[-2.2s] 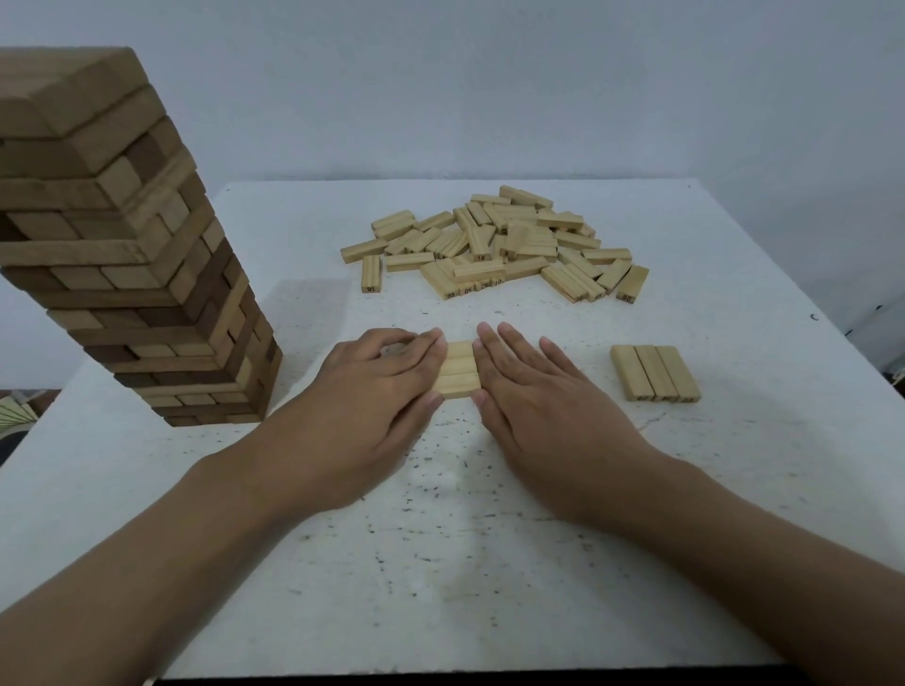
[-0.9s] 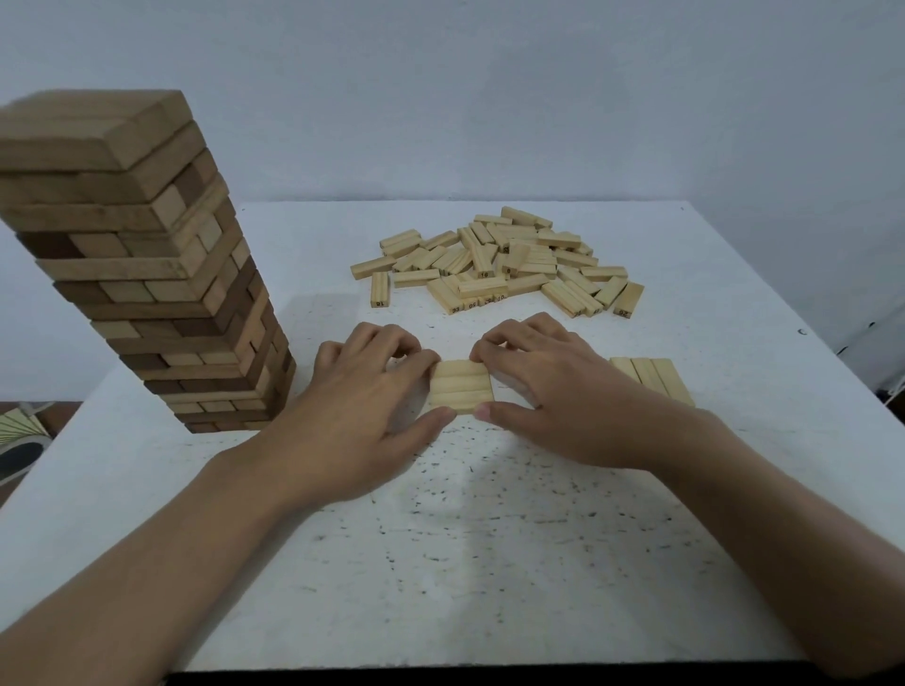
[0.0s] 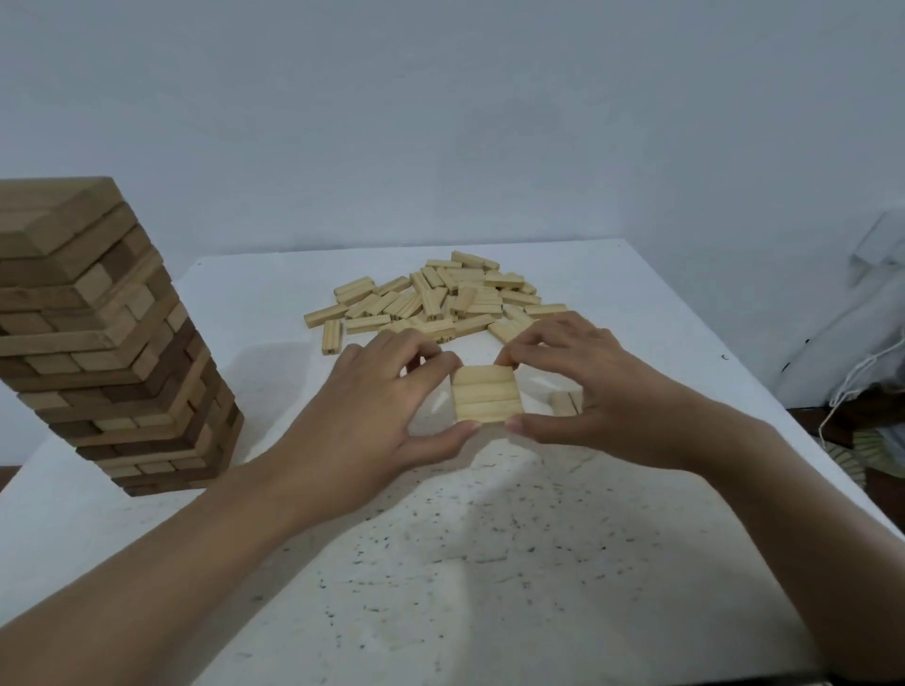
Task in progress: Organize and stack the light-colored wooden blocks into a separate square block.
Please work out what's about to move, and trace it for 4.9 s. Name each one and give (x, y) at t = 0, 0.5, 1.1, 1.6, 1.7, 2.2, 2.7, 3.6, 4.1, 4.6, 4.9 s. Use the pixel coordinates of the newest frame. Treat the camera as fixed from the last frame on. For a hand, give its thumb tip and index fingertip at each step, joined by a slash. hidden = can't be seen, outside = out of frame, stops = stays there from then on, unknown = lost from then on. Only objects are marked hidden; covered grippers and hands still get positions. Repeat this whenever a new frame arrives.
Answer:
row of three light wooden blocks: (485, 393) (593, 397) (594, 407) (594, 409) (595, 409) (595, 409) (595, 409) (590, 402) stops
light wooden block: (506, 331) (506, 331) (506, 331) (506, 331) (506, 331) (506, 331) (506, 331) (514, 335) (465, 382) (400, 428) (392, 421)
light wooden block: (527, 334) (527, 334) (527, 334) (527, 334) (527, 334) (527, 334) (527, 334) (531, 336) (486, 377) (419, 424) (413, 424)
left hand: (480, 422)/(461, 373) (597, 415)/(569, 381) (603, 429)/(572, 384) (603, 443)/(569, 388) (603, 443)/(571, 389) (604, 440)/(579, 389) (607, 442)/(581, 391) (518, 355)/(525, 346) (454, 413)/(466, 401) (374, 475)/(397, 447) (372, 468)/(402, 427)
right hand: (503, 417)/(489, 373) (618, 425)/(594, 386) (612, 434)/(591, 392) (614, 433)/(589, 393) (617, 432)/(588, 395) (614, 434)/(590, 394) (616, 437)/(589, 381) (556, 337)/(539, 340) (510, 387)/(495, 386) (446, 447)/(424, 435) (431, 372)/(408, 357)

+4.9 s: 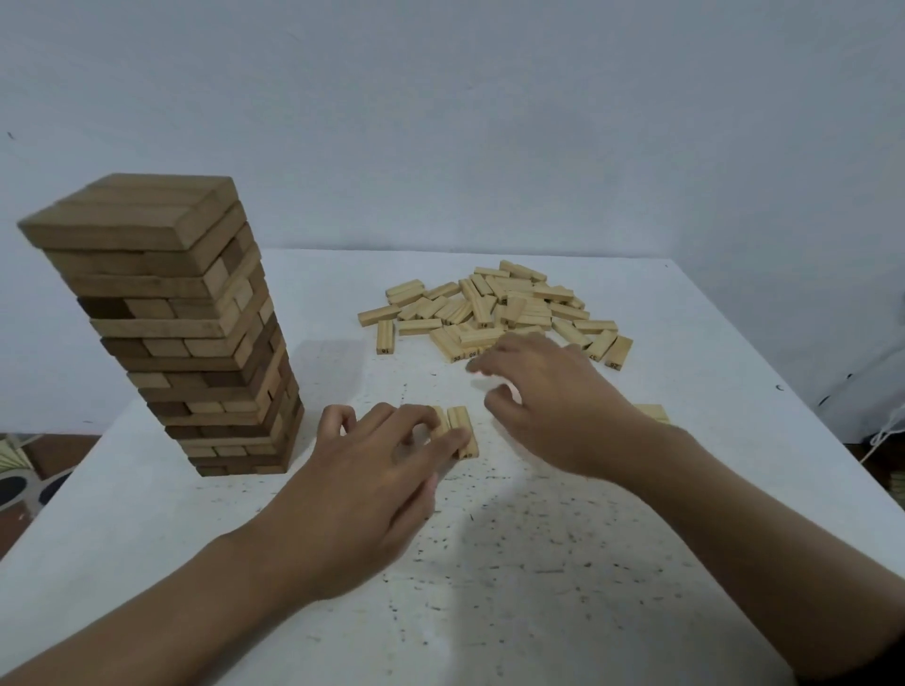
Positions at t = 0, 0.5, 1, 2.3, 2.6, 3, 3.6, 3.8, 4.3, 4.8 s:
light wooden block: (443, 424) (437, 423) (436, 423) (433, 452) (432, 452) (438, 454) (609, 409) (629, 413) (639, 411) (633, 417)
light wooden block: (464, 429) (455, 427) (452, 428) (452, 453) (451, 452) (459, 455) (632, 409) (652, 413) (659, 412) (654, 418)
light wooden block: (447, 345) (456, 364) (470, 425) (473, 451) (473, 451) (480, 452) (649, 408) (667, 413) stops
left hand: (430, 469)/(457, 431) (425, 468)/(451, 433) (439, 472)/(455, 439) (459, 490)/(454, 428) (460, 492)/(455, 430) (471, 496)/(459, 426) (651, 446)/(623, 383) (682, 453)/(644, 390) (700, 439)/(653, 390) (690, 449)/(646, 398)
right hand: (490, 380)/(464, 363) (471, 383)/(469, 387) (496, 464)/(471, 455) (457, 482)/(448, 422) (456, 482)/(449, 426) (459, 487)/(450, 422) (645, 441)/(622, 387) (664, 445)/(638, 389) (672, 445)/(644, 391) (678, 453)/(641, 401)

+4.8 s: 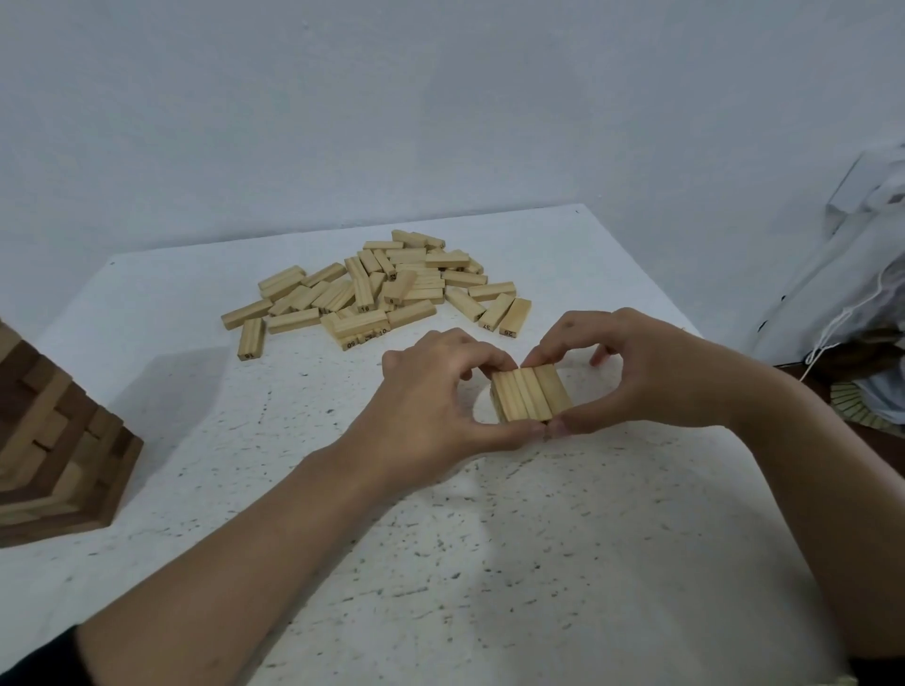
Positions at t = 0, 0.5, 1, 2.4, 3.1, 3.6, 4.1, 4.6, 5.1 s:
light wooden block: (464, 303) (464, 303) (464, 303) hidden (427, 351) (353, 404) (305, 427) stops
light wooden block: (495, 311) (495, 311) (495, 311) (495, 311) (471, 340) (389, 397) (329, 425) (322, 428) (320, 426)
left hand: (558, 428)/(527, 370) (555, 451)/(525, 367) (550, 430)/(526, 375) (459, 314)/(483, 296) (407, 364)/(437, 365) (320, 439)/(361, 433) (270, 471)/(308, 456) (260, 480)/(310, 452) (253, 477)/(318, 440)
right hand: (556, 430)/(524, 374) (560, 430)/(524, 367) (555, 428)/(524, 371) (533, 315)/(511, 312) (498, 332)/(468, 350) (417, 395)/(383, 405) (367, 414)/(321, 424) (357, 358)/(361, 372) (342, 356)/(348, 360)

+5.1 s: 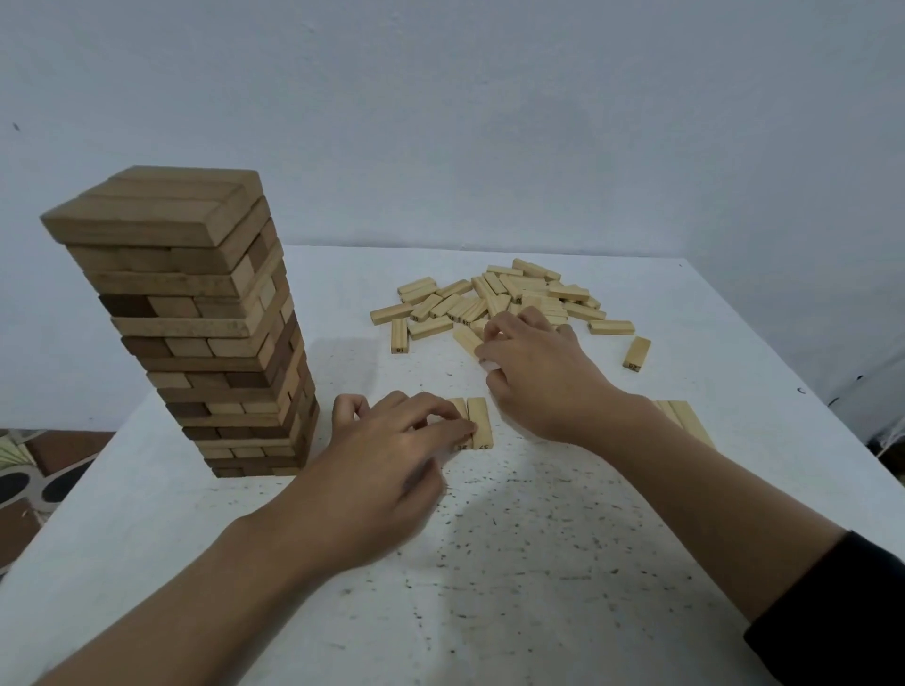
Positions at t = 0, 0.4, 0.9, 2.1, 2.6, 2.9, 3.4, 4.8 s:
light wooden block: (460, 419) (462, 419) (464, 423) (463, 418) (475, 420) (485, 419) (491, 421) (483, 432)
light wooden block: (479, 421) (481, 424) (482, 431) (478, 431) (477, 436) (484, 437) (492, 438) (483, 450)
light wooden block: (468, 341) (489, 389) (500, 429) (489, 440) (473, 453) (478, 453) (489, 455) (480, 467)
left hand: (437, 454)/(479, 433) (437, 452)/(475, 439) (450, 459)/(478, 437) (499, 464)/(471, 417) (463, 457)/(467, 415) (473, 459)/(486, 406) (474, 459)/(486, 420) (477, 476)/(475, 430)
right hand: (495, 363)/(490, 368) (514, 412)/(505, 425) (518, 449)/(493, 438) (528, 450)/(495, 428) (517, 456)/(512, 394) (509, 463)/(508, 398) (528, 461)/(502, 396) (494, 473)/(489, 400)

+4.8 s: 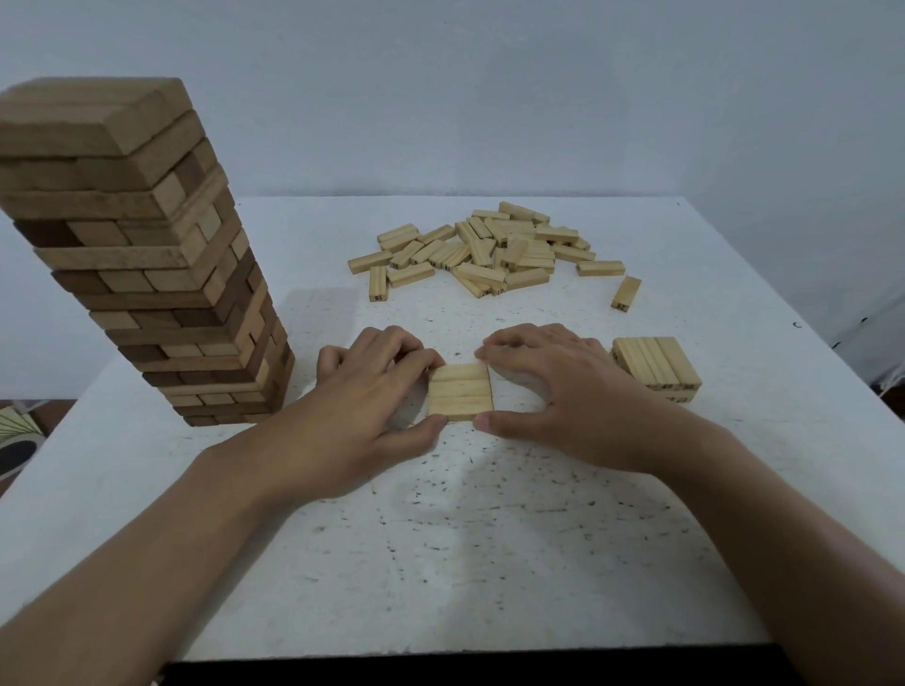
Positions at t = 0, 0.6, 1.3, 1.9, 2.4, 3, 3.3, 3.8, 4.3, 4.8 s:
light wooden block: (460, 373) (462, 375) (554, 320) (656, 323) (655, 337) stops
light wooden block: (460, 390) (462, 394) (560, 338) (662, 339) (661, 352) stops
light wooden block: (460, 410) (462, 413) (566, 359) (671, 356) (670, 369) stops
light wooden block: (482, 273) (482, 273) (482, 273) (482, 273) (482, 273) (482, 273) (482, 273) (482, 273) (495, 288) (509, 303)
left hand: (451, 415)/(453, 373) (453, 420)/(452, 374) (561, 370)/(541, 321) (678, 362)/(643, 314) (675, 377)/(645, 328) (680, 378)/(644, 327) (670, 378)/(643, 327) (671, 379)/(643, 323) (602, 293)/(593, 278) (530, 291)/(534, 277)
right hand: (470, 413)/(467, 343) (474, 416)/(471, 359) (594, 369)/(565, 317) (698, 367)/(666, 321) (699, 383)/(662, 337) (700, 383)/(659, 329) (700, 384)/(662, 329) (701, 383)/(659, 323) (699, 290)/(672, 290) (631, 282)/(603, 282)

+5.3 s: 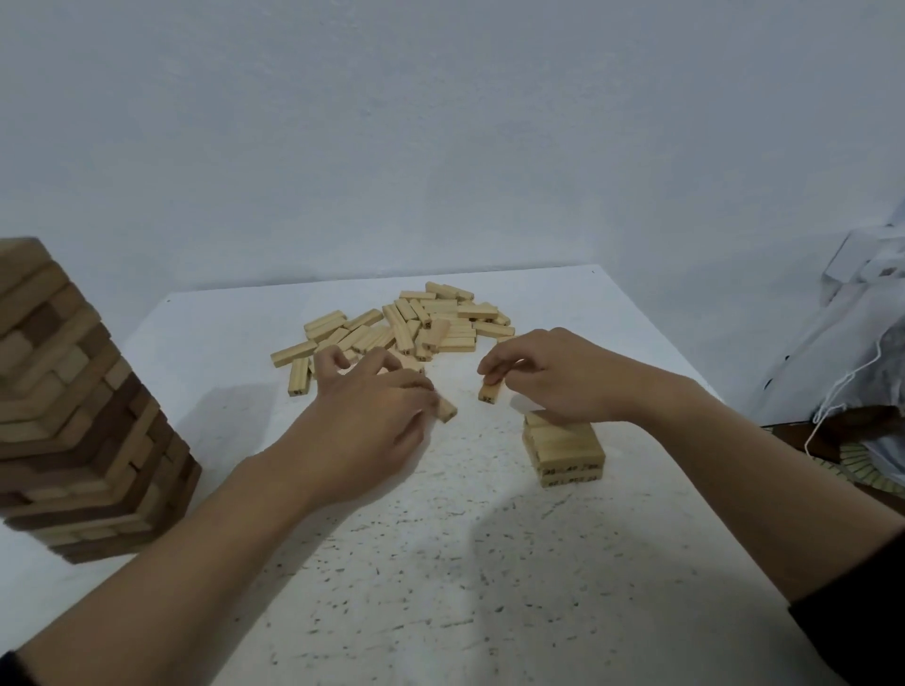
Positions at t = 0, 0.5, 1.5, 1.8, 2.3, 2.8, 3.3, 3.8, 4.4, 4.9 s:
light wooden block: (492, 386) (405, 448) (341, 454) (341, 450) (352, 457) (355, 457) (359, 463) (361, 471) stops
light wooden block: (440, 405) (355, 460) (311, 472) (317, 472) (324, 489) (330, 482) (327, 481) (332, 480) stops
light wooden block: hidden (381, 372) (377, 371) (377, 417) (375, 451) (383, 458) (382, 460) (376, 468) stops
left hand: (428, 406)/(442, 415) (350, 470)/(372, 461) (303, 487)/(362, 464) (315, 491)/(361, 463) (344, 492)/(362, 466) (347, 490)/(361, 456) (349, 494)/(359, 454) (353, 497)/(360, 423) (360, 500)/(358, 444) (364, 503)/(365, 447)
right hand: (502, 367)/(477, 374) (423, 421)/(391, 435) (409, 400)/(408, 404) (396, 445)/(408, 472) (386, 463)/(366, 434) (394, 460)/(378, 447) (382, 486)/(365, 414) (373, 498)/(365, 420) (372, 501)/(368, 439) (368, 504)/(365, 439)

